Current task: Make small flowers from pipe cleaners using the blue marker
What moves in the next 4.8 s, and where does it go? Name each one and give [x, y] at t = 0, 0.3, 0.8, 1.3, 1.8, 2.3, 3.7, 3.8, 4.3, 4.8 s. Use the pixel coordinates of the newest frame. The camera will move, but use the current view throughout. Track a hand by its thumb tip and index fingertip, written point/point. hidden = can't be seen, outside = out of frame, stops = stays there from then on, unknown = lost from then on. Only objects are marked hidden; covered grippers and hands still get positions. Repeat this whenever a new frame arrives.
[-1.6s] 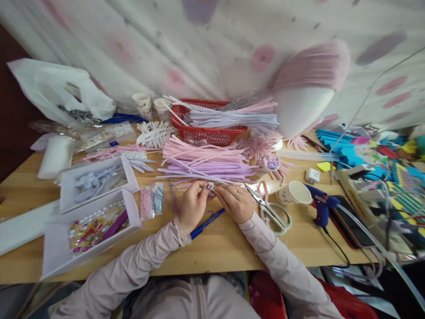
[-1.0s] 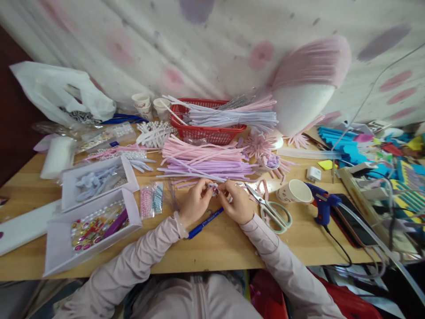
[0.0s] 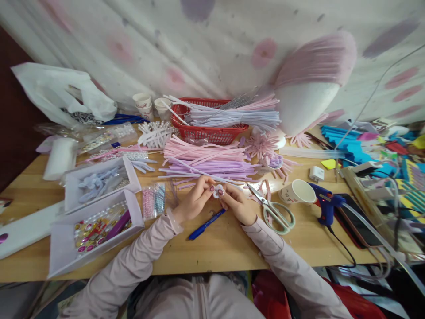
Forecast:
left hand: [215, 189]/[215, 186] [214, 196]/[219, 193] [215, 198]/[223, 196] [214, 199]/[218, 197] [217, 198]/[218, 198] [218, 199]/[217, 204] [220, 191]/[217, 202] [220, 191]/[218, 202] [215, 186]/[220, 200] [218, 189]/[218, 199]

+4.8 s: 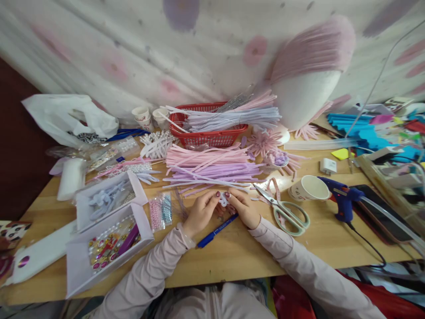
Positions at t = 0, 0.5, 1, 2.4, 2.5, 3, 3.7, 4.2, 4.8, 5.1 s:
small lavender pipe-cleaner flower: [223, 199] [222, 195] [217, 194] [220, 215] [212, 200] [209, 204] [217, 214] [220, 215] [225, 217] [224, 214]
scissors with pale green handles: [282, 209] [282, 209] [282, 209] [282, 209] [282, 209] [281, 210] [290, 218] [238, 233] stops
left hand: [223, 194]/[225, 204] [221, 195]/[222, 201] [215, 196]/[216, 196] [221, 223]/[217, 217] [215, 205]/[209, 201] [209, 209]/[206, 204] [207, 215]/[212, 217] [210, 226]/[218, 224] [219, 227]/[224, 228] [218, 224]/[222, 226]
right hand: [226, 193]/[229, 206] [227, 199]/[221, 197] [228, 200]/[219, 194] [225, 217]/[221, 216] [225, 195]/[224, 199] [284, 216]/[279, 209] [290, 225]/[294, 225] [233, 248]/[243, 233] [232, 241]/[244, 232] [231, 237]/[242, 233]

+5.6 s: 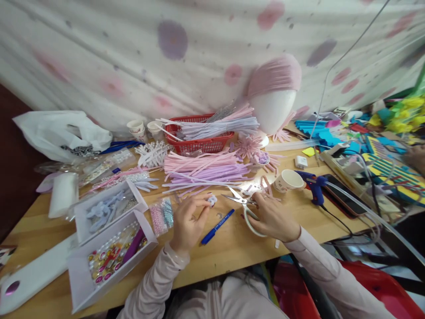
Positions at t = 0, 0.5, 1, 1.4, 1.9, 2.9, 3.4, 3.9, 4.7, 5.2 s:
small lavender pipe-cleaner flower: [212, 200] [211, 191] [213, 191] [211, 195] [213, 191] [212, 194] [211, 194] [212, 195] [272, 156] [264, 159]
left hand: [208, 206]/[210, 207] [209, 190]/[203, 190] [216, 194]/[208, 188] [216, 195]/[206, 189] [209, 191]/[211, 193] [208, 193]/[209, 201] [209, 194]/[211, 201] [208, 193]/[210, 200] [208, 196]/[209, 203] [209, 199]/[210, 206]
right hand: [247, 212]/[253, 206] [223, 192]/[225, 199] [216, 189]/[218, 196] [216, 188]/[218, 198] [216, 187]/[219, 196] [213, 189]/[217, 200] [213, 192]/[214, 199] [213, 193]/[213, 197] [270, 158]/[272, 159] [265, 159]/[265, 160]

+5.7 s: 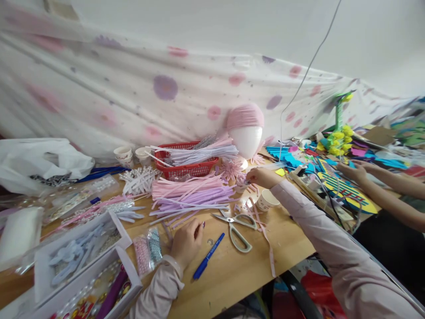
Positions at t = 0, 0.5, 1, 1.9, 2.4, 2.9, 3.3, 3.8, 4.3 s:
blue marker: [209, 256] [209, 256] [209, 256] [209, 256] [209, 256] [208, 248] [205, 232] [211, 232] [208, 211]
pale lavender pipe cleaner: hidden hidden hidden hidden hidden [214, 216] [208, 237] [203, 237] [200, 218]
left hand: [201, 224]/[201, 234] [202, 225]/[201, 234] [203, 226]/[205, 231] [200, 245]/[202, 247] [181, 249]/[185, 248] [192, 256]/[195, 254] [195, 240]/[200, 229] [207, 238]/[205, 227] [204, 225]/[201, 211]
right hand: [245, 178]/[247, 181] [239, 174]/[237, 171] unknown

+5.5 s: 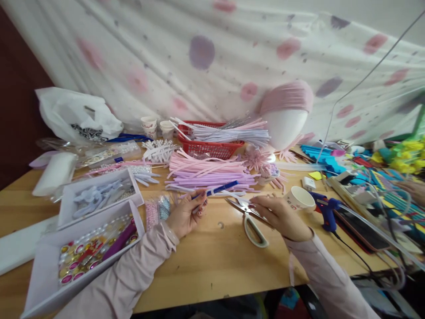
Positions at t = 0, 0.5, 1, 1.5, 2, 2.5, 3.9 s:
blue marker: [216, 191] [214, 187] [227, 205] [212, 193] [218, 198] [224, 205] [227, 211]
pale lavender pipe cleaner: [216, 192] [206, 165] [226, 199] [212, 194] [222, 197] [229, 202] [223, 210]
left hand: [209, 196]/[205, 194] [206, 195]/[204, 193] [219, 211]/[218, 203] [214, 201]/[208, 193] [214, 202]/[210, 200] [222, 211]/[214, 205] [226, 219]/[223, 209]
right hand: [249, 202]/[246, 208] [306, 214]/[307, 224] [237, 190]/[226, 186] [221, 212]/[222, 216] [246, 207]/[246, 214] [240, 193]/[236, 199] [226, 205]/[233, 216]

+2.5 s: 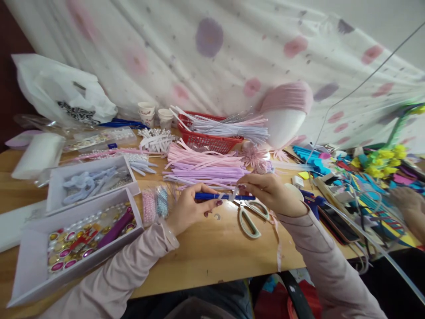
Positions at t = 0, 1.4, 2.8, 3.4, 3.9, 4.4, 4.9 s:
blue marker: [224, 197] [228, 202] [232, 205] [235, 213] [222, 195] [225, 200] [225, 201]
pale lavender pipe cleaner: [230, 194] [224, 201] [228, 204] [235, 212] [224, 195] [227, 200] [225, 202]
left hand: [223, 202]/[215, 197] [228, 210]/[224, 200] [224, 209]/[225, 202] [229, 217]/[231, 209] [220, 199]/[214, 189] [222, 207]/[221, 200] [222, 205]/[219, 200]
right hand: [242, 186]/[236, 192] [228, 196]/[232, 207] [235, 200]/[241, 211] [243, 208]/[251, 218] [235, 190]/[238, 211] [238, 195]/[236, 214] [238, 194]/[229, 212]

